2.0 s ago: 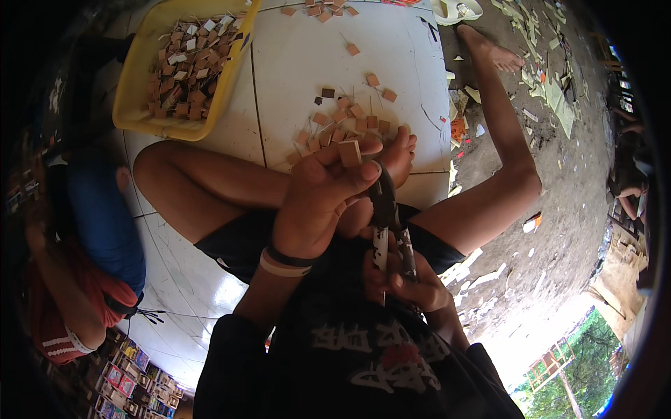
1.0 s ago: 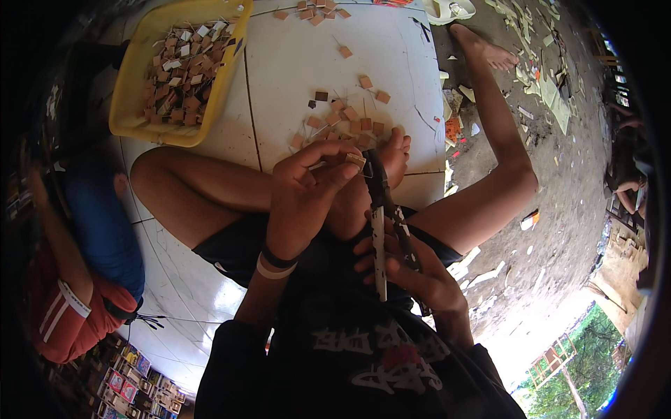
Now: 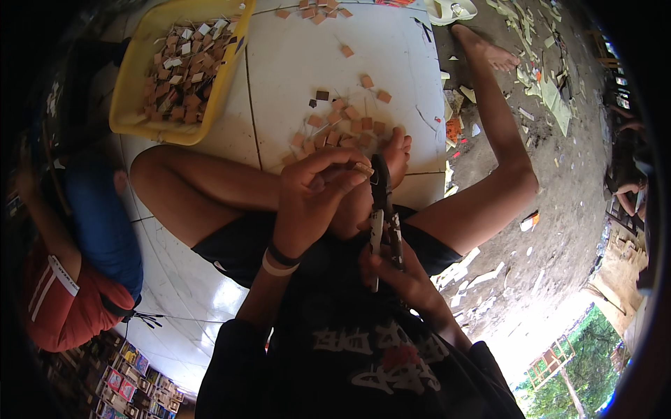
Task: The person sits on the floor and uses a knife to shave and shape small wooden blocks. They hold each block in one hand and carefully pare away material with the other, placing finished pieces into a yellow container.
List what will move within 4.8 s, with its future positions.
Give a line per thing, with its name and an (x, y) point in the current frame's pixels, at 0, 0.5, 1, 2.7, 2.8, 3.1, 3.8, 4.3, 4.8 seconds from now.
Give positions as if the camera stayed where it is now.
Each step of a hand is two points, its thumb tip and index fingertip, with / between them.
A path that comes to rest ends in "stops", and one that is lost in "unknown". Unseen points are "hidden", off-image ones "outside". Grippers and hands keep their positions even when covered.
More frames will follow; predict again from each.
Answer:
dark metal pliers with worn white handles: (384, 212) (382, 212) (381, 213) (409, 206) (409, 205) (404, 201) (374, 194) stops
small square wooden block with wire pin: hidden hidden hidden hidden hidden (329, 113) (345, 141) stops
left hand: (358, 176)/(361, 160) (357, 176)/(361, 156) (357, 178)/(359, 159) (332, 111)/(324, 98) (334, 111)/(326, 96) (330, 122)/(332, 107) (348, 147)/(339, 132) (342, 147)/(335, 139) (343, 148)/(335, 133)
right hand: (371, 259)/(361, 231) (379, 265)/(366, 224) (376, 266)/(360, 227) (397, 234)/(384, 210) (397, 234)/(385, 210) (390, 233)/(379, 208) (363, 247)/(361, 216) (361, 248)/(364, 215) (363, 254)/(360, 223)

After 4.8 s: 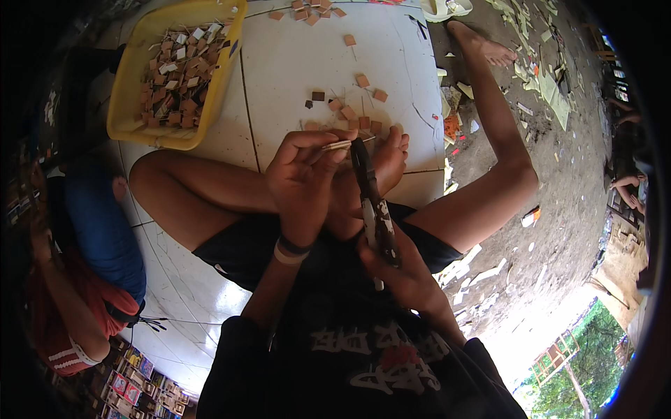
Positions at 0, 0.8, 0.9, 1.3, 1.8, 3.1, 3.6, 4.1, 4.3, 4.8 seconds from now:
dark metal pliers with worn white handles: (370, 197) (367, 200) (366, 196) (385, 202) (382, 206) (377, 220) (376, 215) (380, 210) (380, 210) (378, 216)
small square wooden block with wire pin: (338, 145) (338, 150) (337, 147) (325, 144) (327, 148) (334, 154) (337, 149) (353, 159) (353, 162) (352, 173)
left hand: (339, 149)/(331, 135) (336, 154)/(334, 138) (336, 153)/(332, 136) (331, 149)/(325, 133) (333, 154)/(326, 135) (355, 167)/(355, 146) (332, 153)/(334, 134) (353, 171)/(353, 150) (351, 173)/(352, 153) (350, 180)/(353, 162)
right hand: (362, 255)/(359, 224) (364, 240)/(371, 198) (366, 236)/(376, 194) (377, 246)/(384, 197) (373, 253)/(381, 200) (378, 277)/(359, 233) (383, 272)/(357, 238) (380, 271)/(368, 223) (380, 270)/(368, 224) (363, 268)/(358, 247)

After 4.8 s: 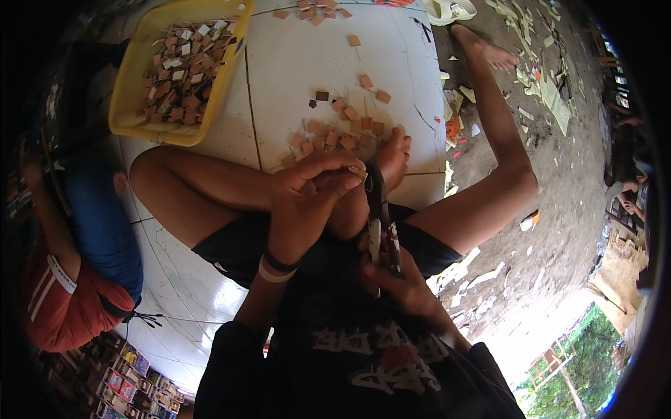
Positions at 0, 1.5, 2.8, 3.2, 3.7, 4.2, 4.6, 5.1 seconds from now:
dark metal pliers with worn white handles: (380, 216) (370, 202) (368, 204) (365, 202) (383, 196) (371, 209) stops
small square wooden block with wire pin: (355, 172) (352, 66) stops
small square wooden block with wire pin: hidden (334, 157) (338, 155) (340, 159) (312, 141) (323, 147) stops
left hand: (353, 179)/(357, 161) (336, 160)/(333, 140) (340, 160)/(334, 146) (339, 167)/(336, 149) (316, 146)/(314, 133) (328, 154)/(322, 138) stops
right hand: (364, 268)/(359, 247) (366, 248)/(370, 206) (358, 261)/(355, 217) (367, 238)/(377, 191) (369, 240)/(386, 192) (363, 254)/(373, 201) stops

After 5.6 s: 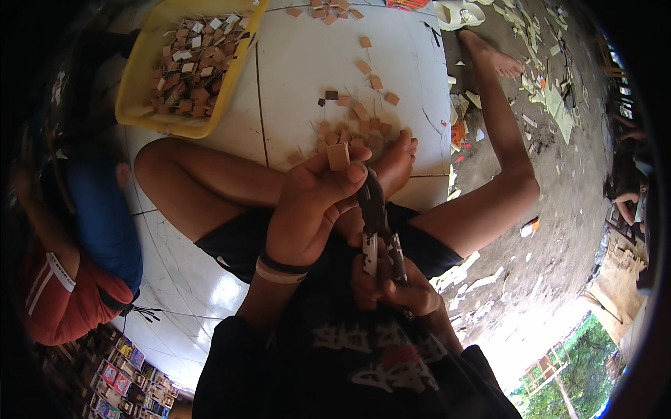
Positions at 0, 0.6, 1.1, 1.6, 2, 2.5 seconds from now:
dark metal pliers with worn white handles: (376, 225) (385, 213) (385, 215) (384, 216) (380, 219) (385, 208)
small square wooden block with wire pin: (338, 157) (335, 161) (355, 172) (355, 176) (355, 181) (347, 177)
left hand: (350, 173)/(359, 154) (336, 170)/(341, 146) (354, 182)/(362, 163) (355, 185)/(360, 163) (354, 188)/(362, 170) (346, 187)/(352, 173)
right hand: (387, 284)/(352, 234) (380, 275)/(373, 226) (382, 286)/(373, 229) (379, 283)/(367, 240) (367, 271)/(359, 244) (378, 240)/(386, 215)

